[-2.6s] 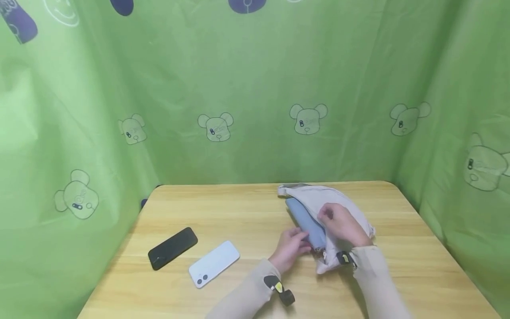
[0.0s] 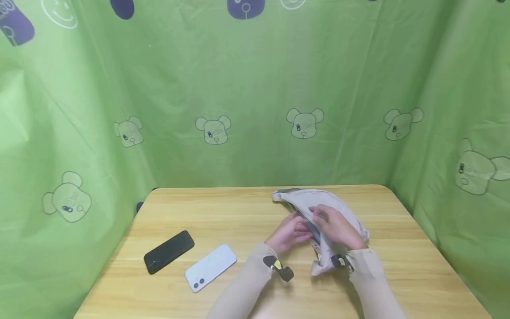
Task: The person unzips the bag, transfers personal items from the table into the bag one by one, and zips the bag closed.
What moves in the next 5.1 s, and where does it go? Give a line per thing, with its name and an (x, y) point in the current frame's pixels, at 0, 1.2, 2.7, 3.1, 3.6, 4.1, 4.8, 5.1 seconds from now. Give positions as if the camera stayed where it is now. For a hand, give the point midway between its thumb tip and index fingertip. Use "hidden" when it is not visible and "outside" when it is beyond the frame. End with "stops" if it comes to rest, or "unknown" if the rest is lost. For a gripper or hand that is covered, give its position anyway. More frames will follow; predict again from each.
left hand: (317, 214) (325, 221) (237, 204) (196, 206) (181, 226) (179, 247) (184, 253) (182, 252)

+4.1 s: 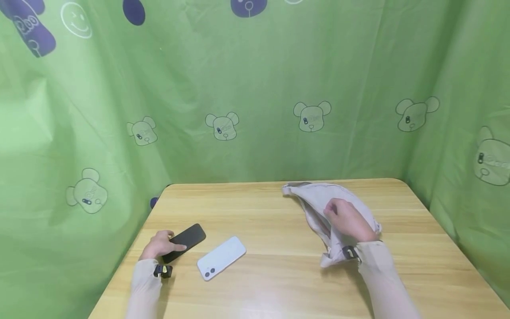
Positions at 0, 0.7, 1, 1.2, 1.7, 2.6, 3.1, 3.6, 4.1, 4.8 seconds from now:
black smartphone: (182, 243) (185, 241) (185, 242) (184, 241) (184, 241) (191, 232) (204, 220) (215, 212) (223, 205) (241, 195)
left hand: (192, 239) (196, 245) (194, 243) (192, 241) (190, 240) (197, 232) (208, 222) (219, 215) (227, 209) (246, 198)

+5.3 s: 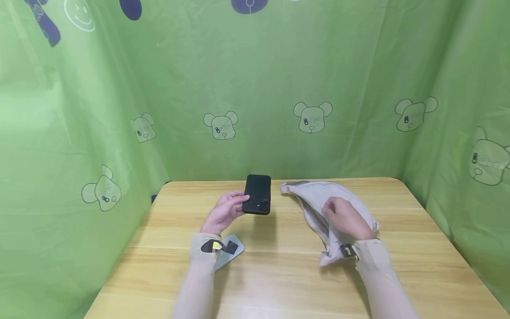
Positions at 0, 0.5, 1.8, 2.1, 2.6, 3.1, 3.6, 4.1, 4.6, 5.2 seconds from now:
black smartphone: (257, 194) (275, 198) (294, 216) (298, 219) (302, 216) (308, 216) (311, 216) (313, 216) stops
left hand: (260, 196) (276, 200) (297, 216) (301, 219) (305, 216) (312, 215) (319, 215) (319, 216) (317, 211) (319, 210)

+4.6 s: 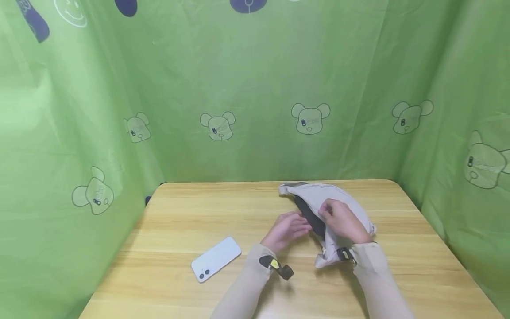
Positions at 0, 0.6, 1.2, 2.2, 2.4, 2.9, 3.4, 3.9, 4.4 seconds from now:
left hand: (315, 213) (317, 213) (317, 211) (318, 205) (318, 206) (318, 204) (313, 202) (313, 201) (309, 204)

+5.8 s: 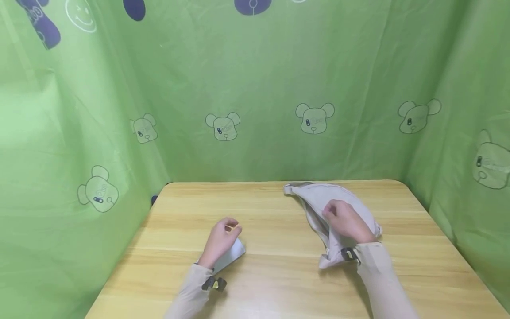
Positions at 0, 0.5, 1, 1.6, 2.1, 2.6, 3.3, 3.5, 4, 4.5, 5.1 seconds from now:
white smartphone: (226, 255) (226, 255) (222, 257) (224, 256) (224, 256) (224, 256) (224, 256) (224, 255) (226, 252) (226, 248) (229, 238)
left hand: (252, 224) (235, 239) (239, 251) (240, 250) (236, 247) (239, 254) (236, 248) (234, 247) (235, 243) (234, 240) (238, 232)

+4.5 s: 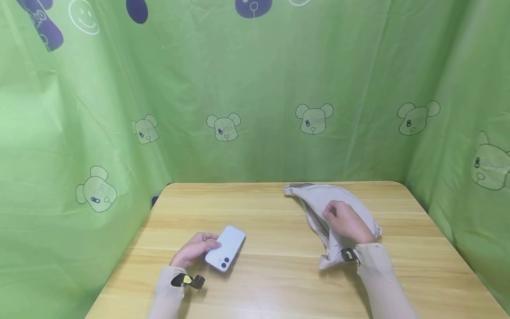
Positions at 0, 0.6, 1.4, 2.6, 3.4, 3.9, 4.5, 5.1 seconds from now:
white smartphone: (226, 248) (229, 238) (237, 222) (259, 210) (273, 212) (281, 219) (291, 224) (299, 223)
left hand: (234, 241) (238, 233) (245, 219) (265, 208) (278, 209) (286, 216) (296, 220) (303, 218)

